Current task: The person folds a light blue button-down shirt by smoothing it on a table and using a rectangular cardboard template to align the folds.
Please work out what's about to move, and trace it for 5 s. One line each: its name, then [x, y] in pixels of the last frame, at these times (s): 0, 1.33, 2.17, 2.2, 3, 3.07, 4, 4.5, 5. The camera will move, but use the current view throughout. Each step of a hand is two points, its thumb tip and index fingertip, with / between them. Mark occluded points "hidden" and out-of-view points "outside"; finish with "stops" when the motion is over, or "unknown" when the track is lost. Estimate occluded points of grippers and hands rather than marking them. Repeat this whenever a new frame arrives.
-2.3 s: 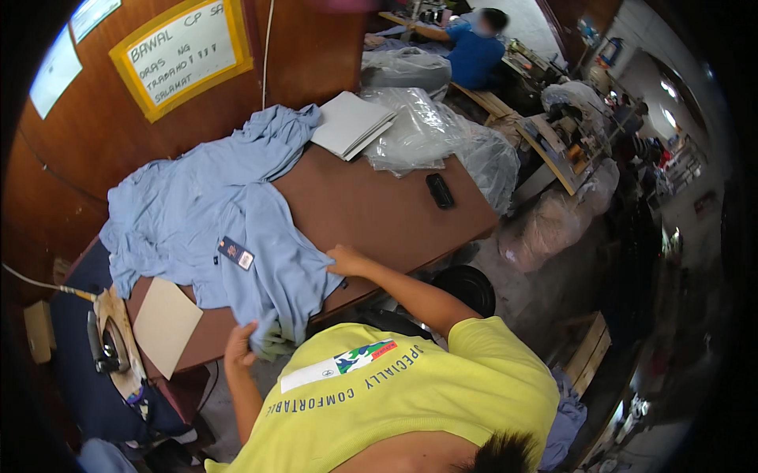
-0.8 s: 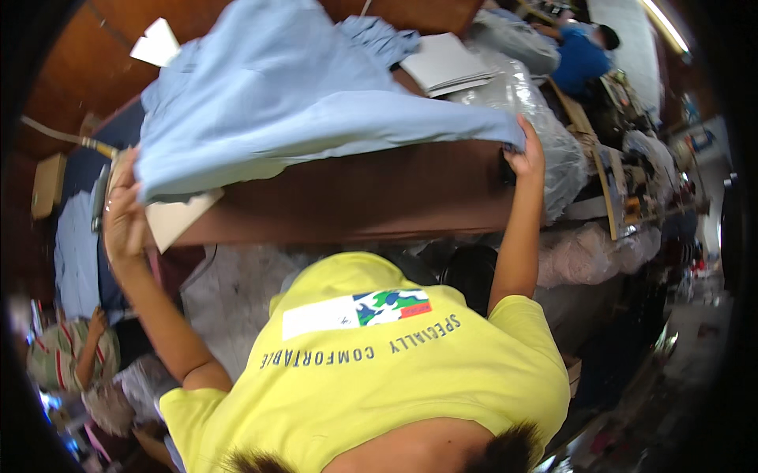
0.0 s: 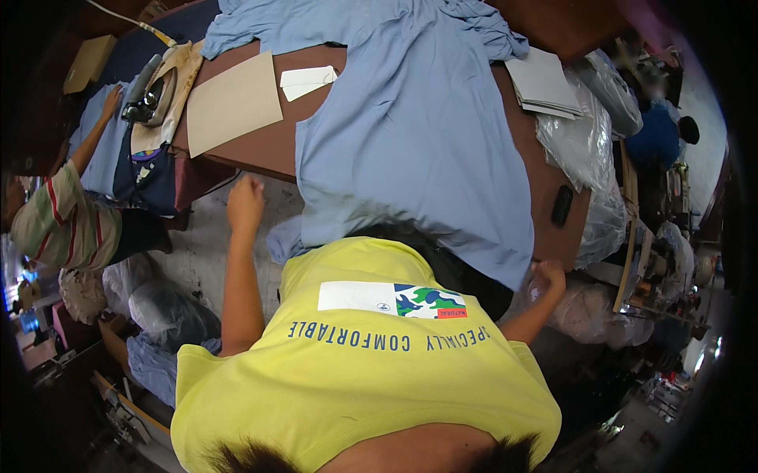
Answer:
light blue button-down shirt: [415, 148] [379, 123] [379, 102] [382, 95] [393, 87] [391, 88] [371, 108] stops
tan rectangular cardboard template: [235, 103] [235, 103] [235, 103] [235, 103] [235, 103] [235, 103] [235, 103] [223, 119] [147, 150]
left hand: [266, 183]/[259, 178] [332, 30]/[330, 35] [343, 14]/[336, 14] [343, 8]/[336, 9] [307, 46]/[297, 47] [304, 42]/[294, 44] [236, 152]/[225, 135] [210, 150]/[174, 161] [112, 175]/[107, 156]
right hand: [537, 256]/[541, 256] [466, 114]/[466, 104] [560, 139]/[562, 135] [562, 133]/[564, 129] [509, 130]/[523, 124] [511, 129]/[524, 122] [518, 213]/[530, 202] [453, 167]/[454, 154] [329, 163]/[323, 150]

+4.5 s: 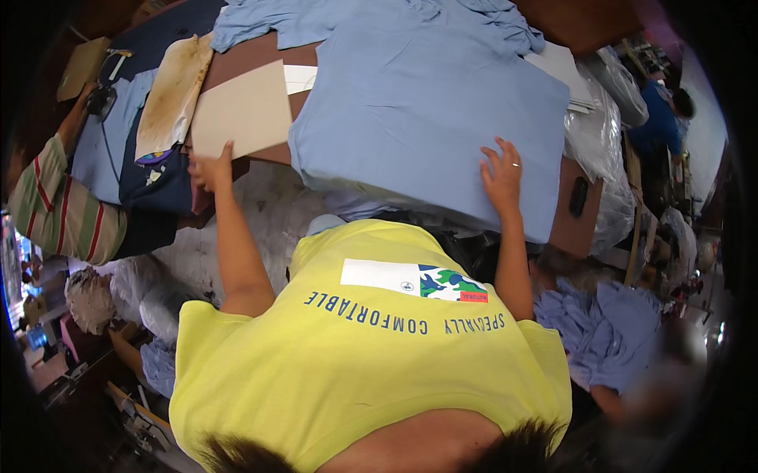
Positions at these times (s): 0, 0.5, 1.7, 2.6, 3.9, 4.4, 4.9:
tan rectangular cardboard template: [242, 112] [172, 147] [364, 113] outside [364, 115] stops
left hand: [229, 146]/[189, 159] [131, 177]/[123, 156] [306, 140]/[300, 127] [291, 133]/[279, 120] [362, 140]/[355, 118] unknown
right hand: [485, 162]/[486, 150] [373, 159]/[363, 145] [403, 148]/[407, 120] [455, 8]/outside [410, 135]/[428, 106] stops

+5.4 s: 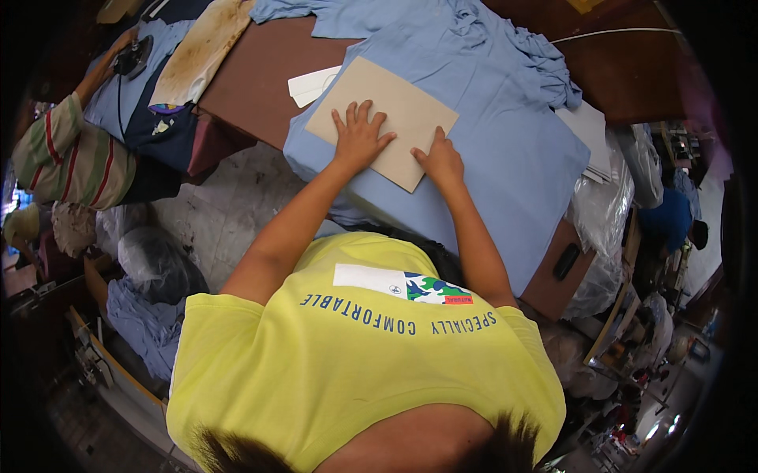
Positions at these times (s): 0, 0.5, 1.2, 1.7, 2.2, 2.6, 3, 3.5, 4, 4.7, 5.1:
light blue button-down shirt: [471, 148] [471, 148] [456, 137] [428, 173] [426, 173] [432, 179] [429, 172] [424, 179] [422, 179] [426, 170] [426, 174]
tan rectangular cardboard template: [383, 121] [382, 117] [338, 125] stops
left hand: [392, 136]/[383, 114] [390, 139]/[383, 111] [390, 137]/[404, 113] [388, 146]/[398, 121] [385, 146]/[396, 122] [385, 140]/[397, 116] [384, 138]/[396, 114] [379, 142]/[390, 117] [379, 147]/[390, 122] [330, 104]/[349, 96] [331, 104]/[351, 97]
right hand: [415, 152]/[441, 131] [430, 133]/[445, 118] [465, 17]/[477, 15] [546, 168]/[552, 168] [551, 191]/[555, 181] [556, 192]/[559, 184] [559, 232]/[561, 237] [573, 209]/[570, 213] [552, 230]/[561, 230] [336, 218]/[331, 210] [339, 207]/[330, 205]

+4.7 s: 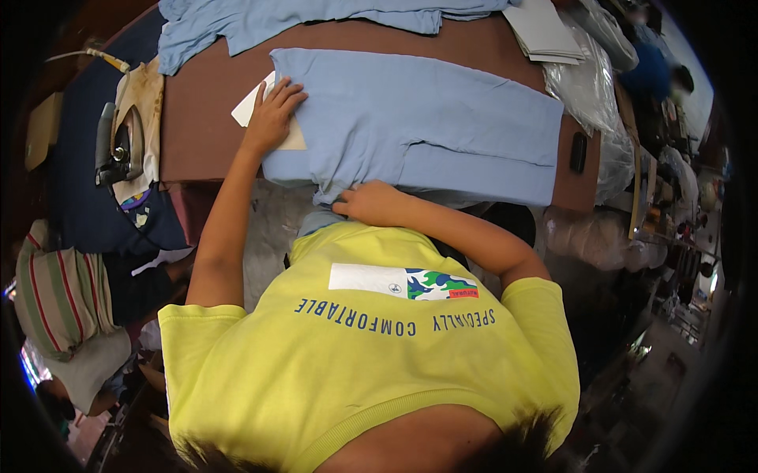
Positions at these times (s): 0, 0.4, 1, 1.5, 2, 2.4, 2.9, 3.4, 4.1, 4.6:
light blue button-down shirt: [409, 124] [411, 127] [414, 123] [417, 120] [419, 124] [419, 124] [408, 129] [428, 152] [419, 111] [411, 108]
left hand: [284, 110]/[298, 92] [285, 109]/[300, 93] [280, 104]/[297, 89] [285, 92]/[299, 77] [224, 143]/[206, 135] [313, 201]/[302, 187] [325, 213]/[308, 205] [280, 208]/[282, 210] [306, 52]/[311, 58] [268, 97]/[272, 103]
right hand: [349, 214]/[340, 209] [346, 203]/[337, 205] [464, 115]/[491, 106] [506, 112]/[513, 106] [538, 206]/[536, 206] [502, 209]/[507, 199] [514, 210]/[521, 201] [546, 222]/[540, 213] [550, 121]/[551, 121] [346, 172]/[333, 162]

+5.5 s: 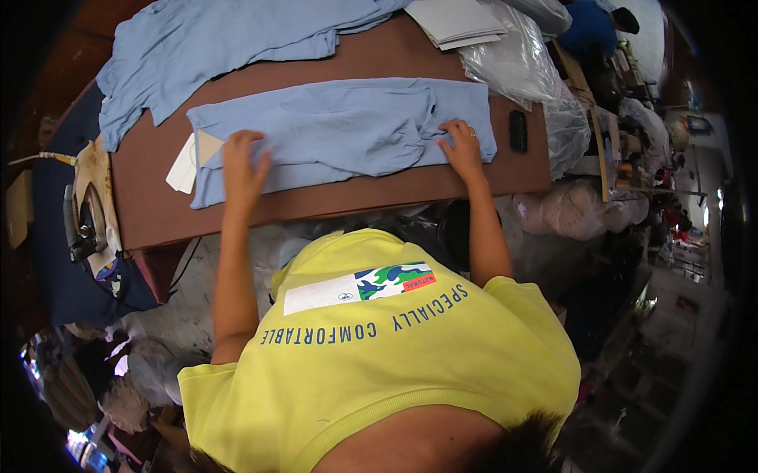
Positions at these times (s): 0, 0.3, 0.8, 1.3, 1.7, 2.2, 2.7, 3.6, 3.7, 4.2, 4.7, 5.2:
light blue button-down shirt: [343, 130] [360, 129] [374, 129] [357, 129] [344, 128] [357, 129] [353, 131] [336, 133] [337, 132] [340, 128] [346, 128] [332, 131]
left hand: [269, 154]/[261, 137] [377, 172]/[387, 134] [359, 129]/[363, 119] [355, 142]/[346, 116] [269, 95]/[258, 94] [316, 117]/[307, 96] [408, 142]/[409, 114] [422, 139]/[424, 118] [430, 129]/[434, 114] [429, 138]/[431, 131] [432, 142]/[435, 133] [450, 155]/[446, 133]
right hand: [440, 140]/[445, 123] [496, 108]/[500, 108] [490, 161]/[494, 159] [411, 124]/[419, 112] [417, 115]/[423, 108] [425, 128]/[434, 106] [469, 127]/[482, 115] [449, 106]/[448, 97] [447, 122]/[446, 114] [444, 122]/[445, 115] [444, 105]/[442, 101] [431, 94]/[432, 89]

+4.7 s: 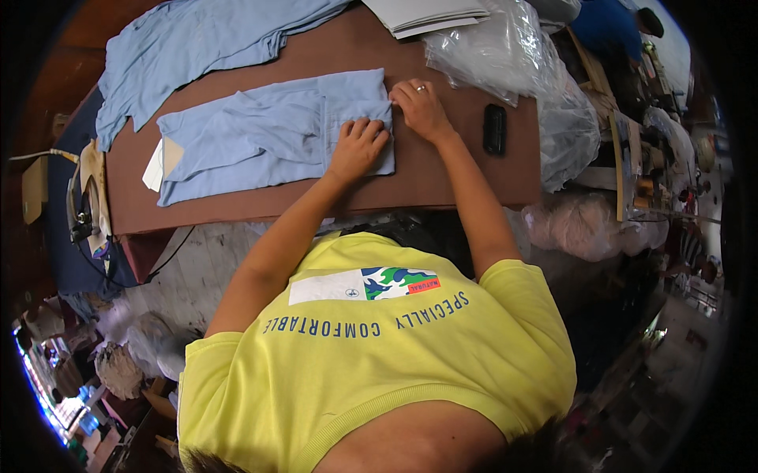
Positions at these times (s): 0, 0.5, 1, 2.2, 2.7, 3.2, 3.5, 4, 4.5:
light blue button-down shirt: [282, 132] [277, 135] [268, 134] [215, 147] [205, 144] [216, 139] [216, 142] [203, 151] [253, 172]
left hand: [379, 143]/[383, 133] [403, 158]/[398, 132] [408, 169]/[393, 130] [165, 183]/[172, 169] [159, 172]/[171, 171] [159, 149]/[162, 156] [156, 154]/[158, 159] [161, 184]/[156, 188] [199, 125]/[193, 124]
right hand: [398, 100]/[394, 97] [387, 89]/[389, 83] [406, 84]/[392, 73] [195, 119]/[207, 108] [246, 74]/[257, 73] [226, 154]/[238, 112] [214, 156]/[221, 116] [223, 116]/[235, 96] [288, 164]/[307, 168]

